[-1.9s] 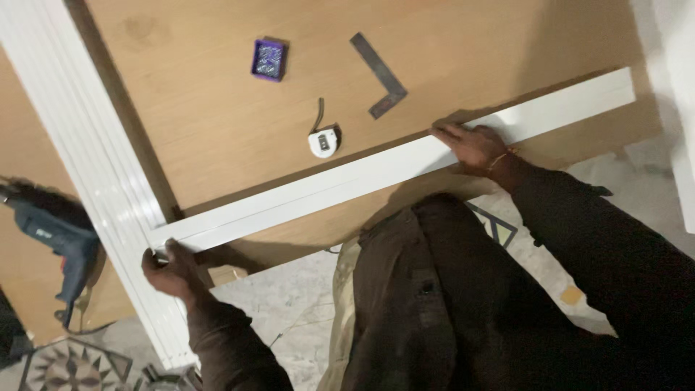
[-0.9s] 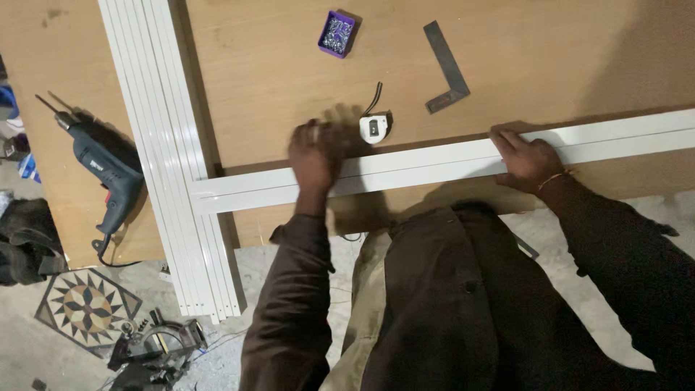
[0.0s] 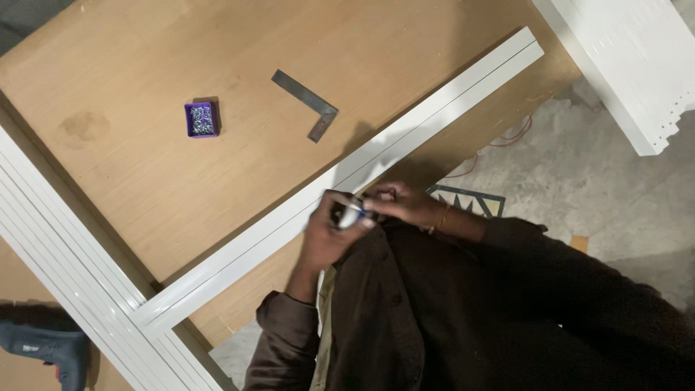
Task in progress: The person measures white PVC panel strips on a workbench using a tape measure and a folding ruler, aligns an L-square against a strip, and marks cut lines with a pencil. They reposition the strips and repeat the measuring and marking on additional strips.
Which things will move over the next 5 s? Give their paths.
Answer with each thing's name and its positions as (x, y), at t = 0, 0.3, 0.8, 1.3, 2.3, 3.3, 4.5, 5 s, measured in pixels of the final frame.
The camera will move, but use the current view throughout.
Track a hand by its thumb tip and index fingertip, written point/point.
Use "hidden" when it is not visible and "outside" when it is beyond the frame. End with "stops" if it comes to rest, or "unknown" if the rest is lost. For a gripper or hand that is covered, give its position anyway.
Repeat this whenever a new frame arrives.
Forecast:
white tape measure: (347, 215) (345, 239) (249, 285) (229, 281) (209, 279) (230, 247) (147, 304) (149, 298)
pink pencil: (386, 195) (422, 189) (455, 134) (487, 80) (482, 115) (373, 152) (389, 144) (391, 143)
left hand: (363, 219)/(344, 203) (353, 254)/(343, 230) (248, 290)/(243, 286) (233, 280)/(227, 280) (224, 273)/(218, 272) (238, 242)/(236, 243) (142, 313)/(136, 311) (147, 309)/(139, 307)
right hand: (370, 202)/(363, 199) (412, 201)/(414, 197) (519, 66)/(520, 68) (461, 74)/(471, 74) (482, 115)/(472, 103) (390, 163)/(355, 136) (402, 170)/(381, 147) (403, 167)/(387, 142)

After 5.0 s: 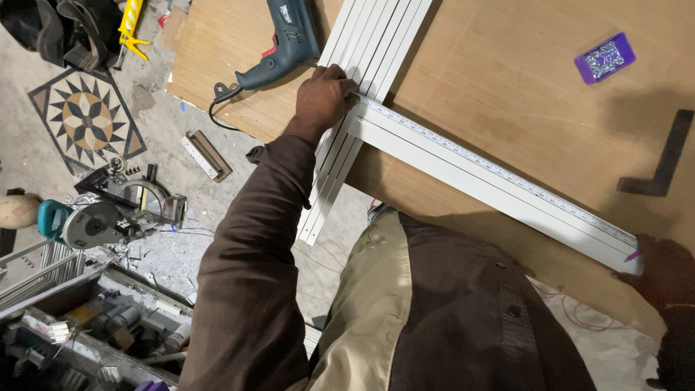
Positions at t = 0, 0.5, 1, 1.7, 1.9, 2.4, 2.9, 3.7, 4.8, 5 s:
white tape measure: (350, 91) (350, 91) (350, 89) (349, 89) (349, 89) (349, 89) (348, 89) (356, 91) (433, 147) (433, 148)
left hand: (355, 102)/(353, 93) (356, 101)/(354, 91) (356, 101)/(354, 89) (355, 100)/(354, 89) (355, 101)/(353, 88) (355, 100)/(353, 89) (356, 100)/(353, 88) (365, 103)/(363, 93) (438, 152)/(442, 144) (437, 151)/(440, 145)
right hand: (610, 278)/(627, 250) (611, 278)/(638, 249) (608, 277)/(630, 246) (610, 276)/(636, 246) (611, 278)/(633, 251) (611, 278)/(631, 247) (610, 278)/(631, 244) (610, 275)/(628, 240) (612, 263)/(641, 234) (636, 263)/(648, 245)

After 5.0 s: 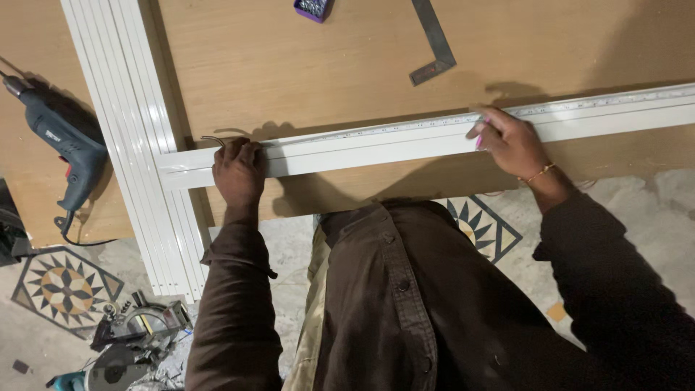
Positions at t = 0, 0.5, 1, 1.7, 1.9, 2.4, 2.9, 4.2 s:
pink pencil: (480, 137) (458, 124) (447, 128) (440, 129) (440, 129) (439, 130) (454, 121) (453, 120)
right hand: (476, 131)/(476, 109) (456, 120)/(448, 129) (436, 131)/(435, 128) (431, 131)/(430, 127) (431, 131)/(429, 127) (431, 131)/(430, 128) (441, 120)/(436, 118) (438, 121)/(440, 108)

